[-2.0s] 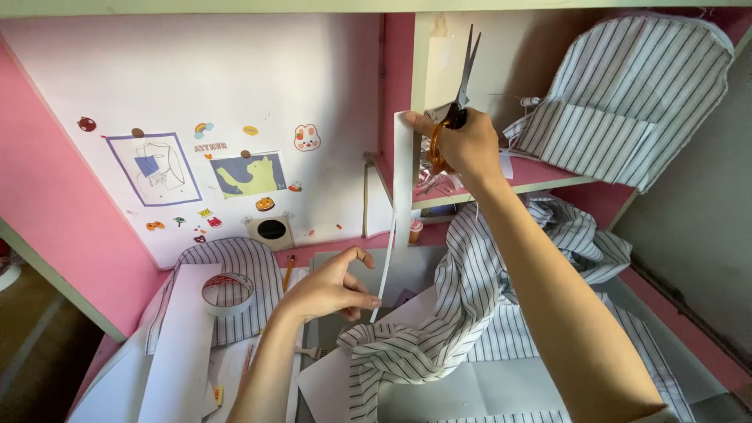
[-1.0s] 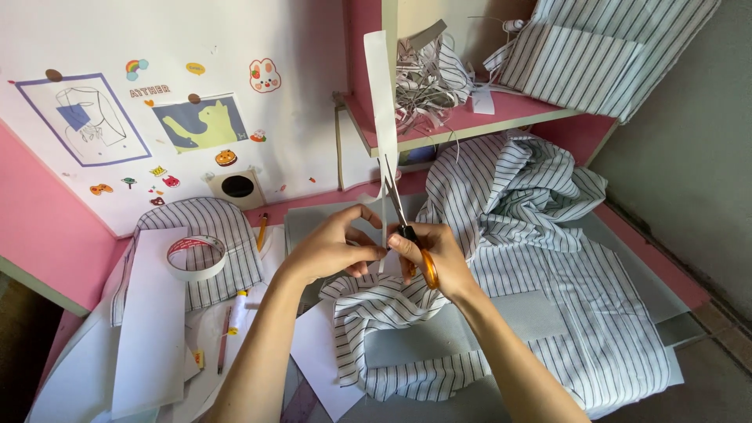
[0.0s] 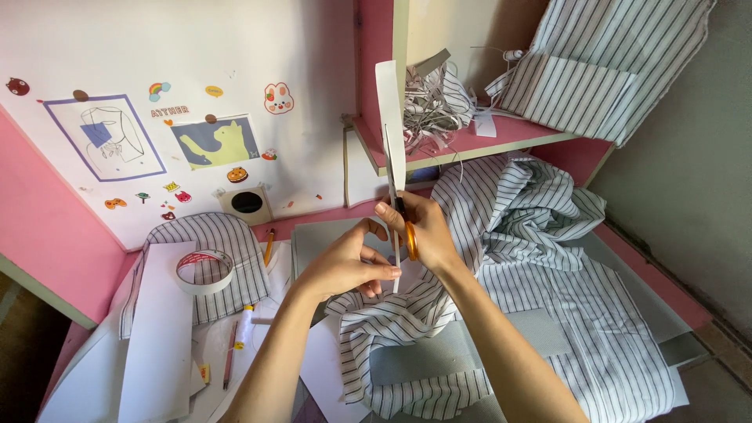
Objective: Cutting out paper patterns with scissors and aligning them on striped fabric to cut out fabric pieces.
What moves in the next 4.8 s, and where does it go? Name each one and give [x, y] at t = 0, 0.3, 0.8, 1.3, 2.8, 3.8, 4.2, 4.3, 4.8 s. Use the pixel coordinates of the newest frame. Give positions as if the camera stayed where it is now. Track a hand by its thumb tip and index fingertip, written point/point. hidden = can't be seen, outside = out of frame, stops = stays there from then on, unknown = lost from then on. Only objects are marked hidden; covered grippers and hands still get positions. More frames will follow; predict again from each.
orange-handled scissors: [398, 204] [399, 203] [399, 202] [401, 201] [403, 162] [392, 159] stops
narrow white tape strip: [396, 244] [396, 245] [396, 244] [395, 243] [391, 226] [389, 220] stops
right hand: [375, 206]/[385, 224] [377, 204]/[385, 226] [372, 206]/[385, 225] [378, 204]/[389, 226] [385, 159]/[381, 182] [368, 153]/[380, 180] [360, 156]/[375, 180] [357, 158]/[373, 181] [362, 163]/[375, 177]

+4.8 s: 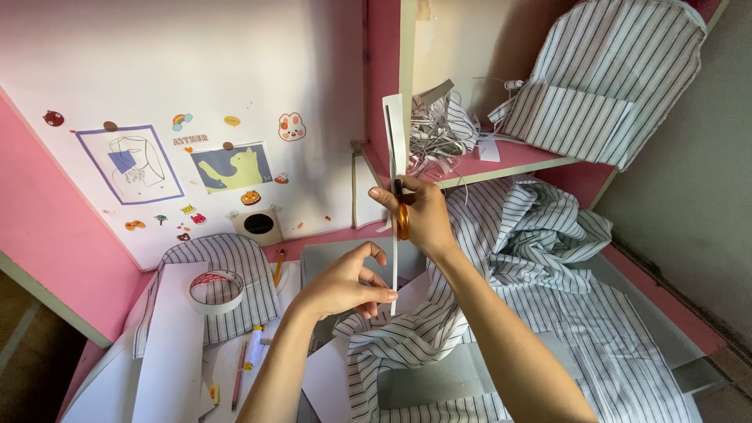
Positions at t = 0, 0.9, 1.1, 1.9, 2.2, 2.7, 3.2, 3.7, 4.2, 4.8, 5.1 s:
orange-handled scissors: [397, 186] [396, 189] [392, 197] [417, 183] [404, 152] [394, 143] [392, 141] [389, 140] [384, 143] [556, 201] [596, 304]
narrow white tape strip: [395, 242] [387, 240] [388, 237] [381, 225] [379, 223] [379, 221] [378, 218] [378, 219] [379, 221] [419, 260] [417, 358]
left hand: [392, 298]/[385, 268] [391, 299]/[385, 269] [388, 298]/[383, 268] [368, 305]/[366, 274] [366, 306]/[365, 275] [365, 307]/[364, 275] [365, 306]/[365, 274] [366, 308]/[366, 276] [366, 310]/[367, 276] [373, 338]/[384, 320] [414, 381]/[408, 366]
right hand: [370, 189]/[383, 202] [377, 182]/[379, 209] [372, 191]/[373, 215] [398, 184]/[397, 199] [386, 151]/[386, 173] [376, 138]/[381, 163] [372, 138]/[379, 163] [368, 139]/[378, 162] [363, 143]/[376, 163] [525, 232]/[541, 198] [591, 341]/[592, 294]

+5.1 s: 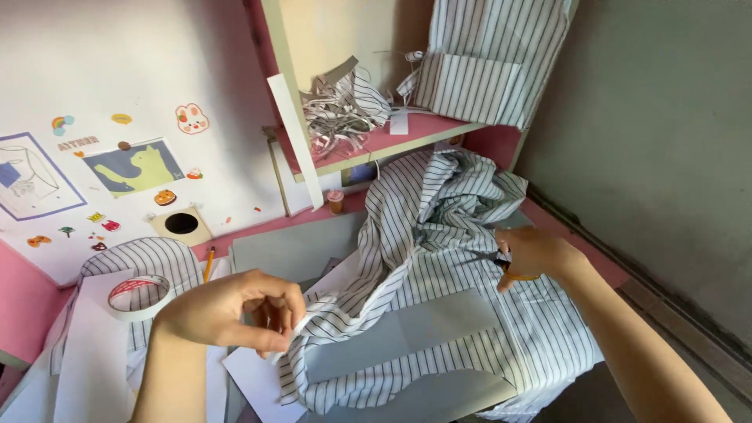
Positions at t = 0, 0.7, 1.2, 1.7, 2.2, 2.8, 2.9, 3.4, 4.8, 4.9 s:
orange-handled scissors: [503, 261] [519, 289] stops
narrow white tape strip: [296, 329] [373, 246] [398, 280] [437, 310] [441, 321] [431, 329] [435, 332] [433, 341] [416, 354] [415, 354]
left hand: [290, 350]/[288, 338] [342, 281]/[346, 261] [368, 306]/[369, 295] [405, 335]/[406, 326] [388, 363]/[387, 360] [362, 362]/[368, 353] [363, 363]/[367, 347] [361, 368]/[358, 347] [354, 371]/[348, 365] [354, 372]/[348, 366]
right hand: [501, 295]/[503, 252] [356, 329]/[337, 288] [424, 316]/[391, 325] [517, 331]/[506, 354] [516, 319]/[513, 325] [507, 310]/[501, 302] [514, 312]/[507, 305] [523, 322]/[517, 318] [487, 334]/[484, 330] [487, 335]/[483, 330]

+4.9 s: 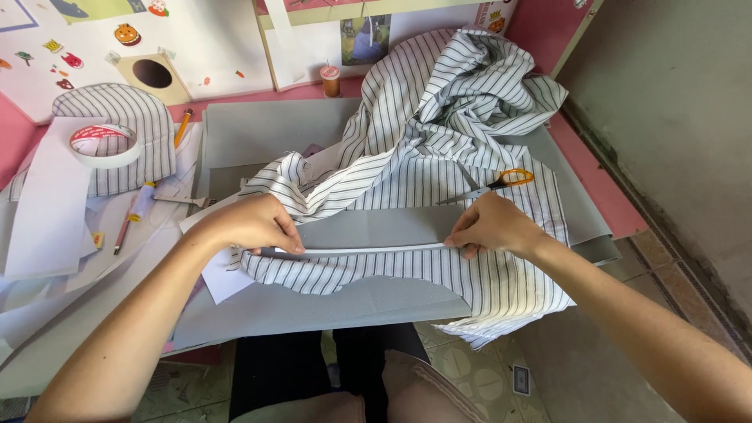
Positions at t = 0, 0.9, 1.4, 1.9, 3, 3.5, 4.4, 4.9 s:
left hand: [297, 253]/[296, 247] [299, 257]/[300, 249] [299, 257]/[300, 248] [299, 258]/[300, 248] [299, 262]/[300, 251] [294, 266]/[282, 240] [332, 284]/[312, 242] [389, 306]/[356, 240]

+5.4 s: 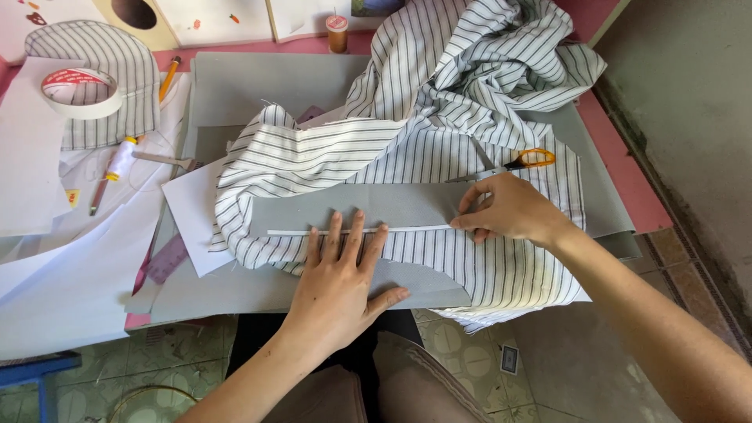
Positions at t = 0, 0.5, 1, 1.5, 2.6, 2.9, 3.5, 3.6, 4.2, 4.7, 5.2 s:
narrow white tape strip: [364, 230] [369, 230] [357, 231] [355, 232] [373, 232] [353, 231] [379, 227] [376, 226] [370, 227] [373, 227] [379, 235]
left hand: [409, 294]/[383, 223] [426, 289]/[406, 224] [460, 284]/[444, 221] [457, 286]/[443, 220] [459, 285]/[447, 221] [453, 282]/[440, 209] [268, 244]/[270, 230] [266, 243]/[267, 232] [265, 241]/[265, 233] [270, 232]/[269, 237] [277, 230]/[279, 238]
right hand: [451, 228]/[462, 219] [455, 228]/[459, 222] [459, 226]/[461, 224] [460, 227]/[462, 228] [487, 190]/[493, 182] [425, 220]/[425, 184] [312, 236]/[286, 207] [300, 241]/[280, 210] [294, 244]/[283, 210] [294, 245]/[281, 213] [292, 263]/[295, 211]

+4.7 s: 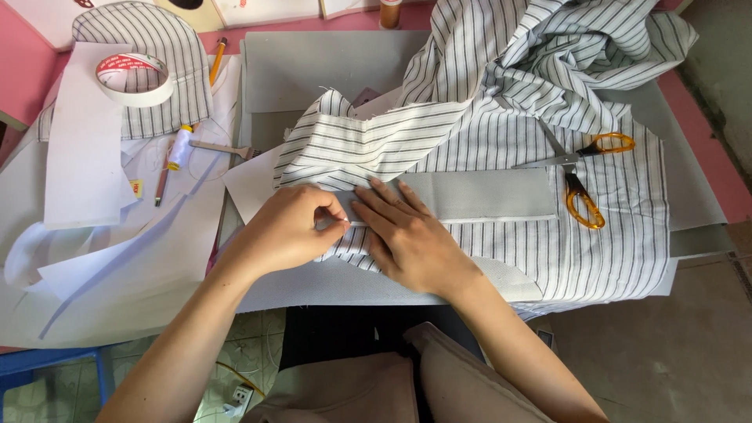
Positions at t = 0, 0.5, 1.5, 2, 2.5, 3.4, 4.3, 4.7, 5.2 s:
orange-handled scissors: [571, 167] [571, 167] [571, 167] [571, 167] [571, 167] [571, 167] [571, 167] [571, 167] [589, 169]
narrow white tape strip: [451, 220] [456, 227] [453, 226] [455, 227] [466, 226] [462, 233] [455, 235] stops
left hand: [344, 224]/[340, 229] [353, 223]/[351, 230] [342, 221]/[335, 224] [341, 222]/[329, 226] [395, 266]/[386, 217] [421, 279]/[388, 222] [340, 258]/[330, 216] [289, 197]/[272, 211] [305, 68]/[303, 69]
right hand: [368, 238]/[352, 204] [363, 256]/[362, 202] [363, 254]/[353, 207] [364, 253]/[351, 213] [388, 249]/[388, 191] [534, 269]/[572, 217] [572, 212]/[571, 153] [597, 203]/[591, 149] [588, 183]/[596, 151]

